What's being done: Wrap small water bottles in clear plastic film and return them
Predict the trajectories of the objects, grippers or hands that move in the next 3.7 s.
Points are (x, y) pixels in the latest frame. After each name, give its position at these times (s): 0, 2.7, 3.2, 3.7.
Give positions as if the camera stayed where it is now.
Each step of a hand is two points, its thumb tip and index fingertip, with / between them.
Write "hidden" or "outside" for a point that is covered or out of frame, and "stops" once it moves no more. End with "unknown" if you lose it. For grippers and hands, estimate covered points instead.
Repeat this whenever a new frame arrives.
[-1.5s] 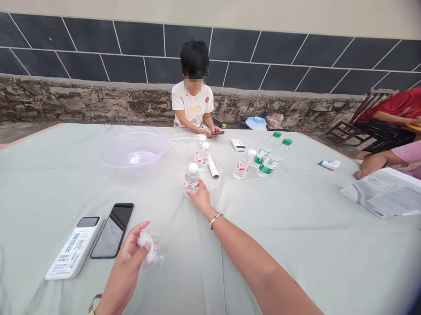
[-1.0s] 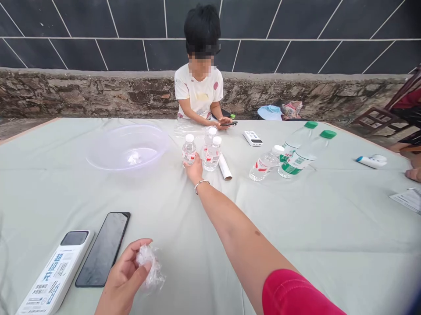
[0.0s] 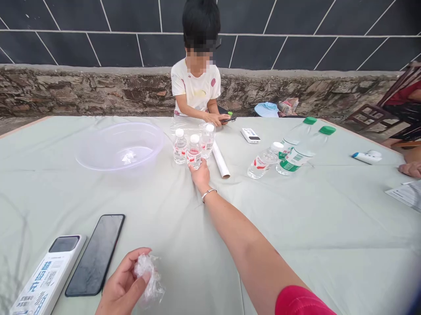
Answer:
small water bottle with red label: (207, 141) (194, 243) (197, 253) (187, 266)
clear plastic film sheet: hidden (188, 292) (195, 310) outside
white utility knife: outside outside outside (212, 307)
left hand: (149, 261)/(146, 248) outside/(177, 290) outside/(179, 292) outside/(175, 300)

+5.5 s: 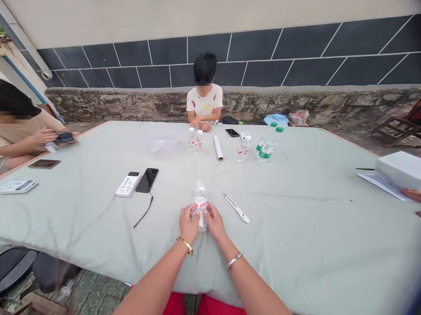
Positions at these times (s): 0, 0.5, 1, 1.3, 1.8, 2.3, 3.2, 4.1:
small water bottle with red label: (201, 207) (191, 207) (188, 209) (188, 209) (193, 214) (202, 221) (202, 221) (198, 222)
clear plastic film sheet: (201, 208) (191, 210) (189, 212) (188, 212) (193, 218) (203, 225) (202, 226) (198, 227)
left hand: (194, 207)/(197, 205) (187, 205)/(185, 201) (180, 208)/(180, 204) (180, 208)/(181, 204) (184, 211)/(185, 208) (196, 231)/(196, 224) (204, 251)/(195, 229) (191, 247)/(193, 242)
right hand: (205, 208)/(205, 202) (200, 213)/(199, 206) (197, 207)/(196, 213) (192, 232)/(195, 239) (201, 233)/(204, 240) (214, 241)/(218, 247) (207, 251)/(211, 255) (194, 256)/(193, 230)

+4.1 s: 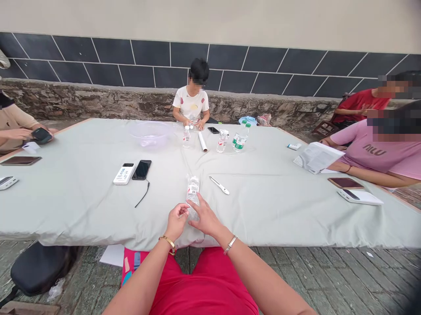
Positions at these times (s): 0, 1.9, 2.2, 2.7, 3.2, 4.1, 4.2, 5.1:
small water bottle with red label: (193, 195) (204, 197) (201, 194) (194, 202) (188, 199) (174, 196) (174, 195) (169, 198)
clear plastic film sheet: (193, 199) (205, 200) (201, 197) (196, 201) (192, 201) (186, 195) (187, 194) (179, 202)
left hand: (189, 212)/(190, 209) (201, 186)/(202, 190) (201, 185)/(197, 189) (189, 186)/(191, 193) (190, 188)/(185, 191) (172, 191)/(170, 192) (177, 193)/(172, 194) (169, 190)/(170, 195)
right hand: (191, 222)/(189, 203) (204, 190)/(205, 188) (203, 181)/(203, 183) (207, 182)/(204, 187) (205, 187)/(204, 190) (204, 187)/(203, 190) (205, 186)/(205, 188) (188, 206)/(184, 206)

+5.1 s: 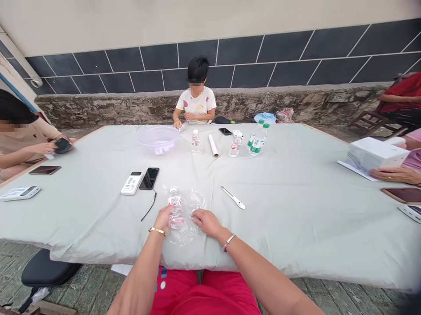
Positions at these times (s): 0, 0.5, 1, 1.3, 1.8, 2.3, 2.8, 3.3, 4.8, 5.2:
small water bottle with red label: (175, 211) (177, 205) (196, 210) (204, 211) (207, 210) (211, 208) (216, 188) (212, 173) (208, 146) (208, 146)
clear plastic film sheet: (185, 215) (188, 202) (183, 204) (176, 207) (184, 208) (187, 204) (179, 202) (186, 206) (162, 135) (169, 139)
left hand: (175, 203)/(176, 207) (172, 200)/(181, 202) (177, 203)/(181, 206) (161, 201)/(164, 201) (185, 219)/(183, 202) (179, 202)/(177, 203) (170, 201)/(168, 203) (181, 208)/(180, 212) (166, 132)/(162, 133) (172, 142)/(166, 140)
right hand: (196, 220)/(192, 220) (193, 200)/(190, 203) (195, 210)/(194, 205) (204, 210)/(201, 205) (208, 209)/(203, 206) (213, 206)/(210, 202) (208, 196)/(212, 189) (208, 181)/(213, 175) (201, 176)/(200, 168) (199, 181)/(196, 176)

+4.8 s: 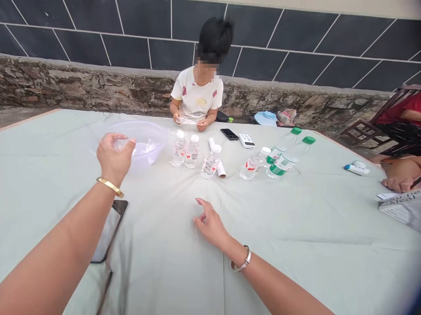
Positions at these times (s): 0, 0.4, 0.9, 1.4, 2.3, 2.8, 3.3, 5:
small water bottle with red label: (178, 149) (178, 149) (178, 149) (178, 149) (172, 195) (197, 285) (193, 305) hidden
clear plastic film sheet: (124, 144) (144, 145) hidden hidden hidden hidden hidden hidden
clear plastic film sheet: (178, 150) (178, 150) (178, 150) (178, 150) (171, 195) (196, 291) (194, 310) hidden
white utility knife: (256, 276) (256, 276) (256, 276) (256, 276) (256, 276) (256, 276) (256, 276) (252, 298)
left hand: (133, 140)/(126, 139) (149, 153)/(139, 147) (184, 266)/(185, 271) (188, 265)/(188, 264) (183, 257)/(184, 260) (173, 284)/(182, 272) outside/(189, 299) unknown
right hand: (197, 218)/(194, 199) (192, 224)/(187, 211) (190, 221)/(184, 213) (180, 187)/(174, 184) (185, 203)/(176, 198) (210, 298)/(202, 279) (202, 279)/(199, 256) (241, 300)/(236, 271)

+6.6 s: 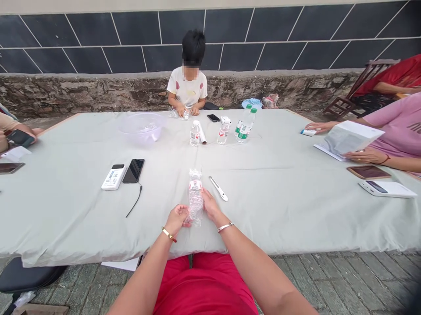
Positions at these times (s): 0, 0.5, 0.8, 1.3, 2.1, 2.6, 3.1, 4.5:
small water bottle with red label: (195, 196) (186, 192) (186, 195) (185, 194) (185, 192) (164, 188) (172, 192) (201, 167)
clear plastic film sheet: (195, 201) (186, 198) (187, 203) (189, 206) (189, 206) (180, 204) (183, 208) (170, 188)
left hand: (192, 206)/(187, 207) (190, 203)/(178, 196) (188, 205)/(179, 197) (181, 204)/(179, 199) (191, 195)/(186, 186) (169, 188)/(160, 184) (167, 188)/(170, 188) (160, 207)/(161, 207)
right hand: (198, 189)/(194, 187) (188, 202)/(193, 205) (194, 207)/(198, 212) (200, 196)/(198, 186) (188, 201)/(189, 191) (193, 194)/(191, 192) (175, 189)/(174, 191) (194, 176)/(201, 162)

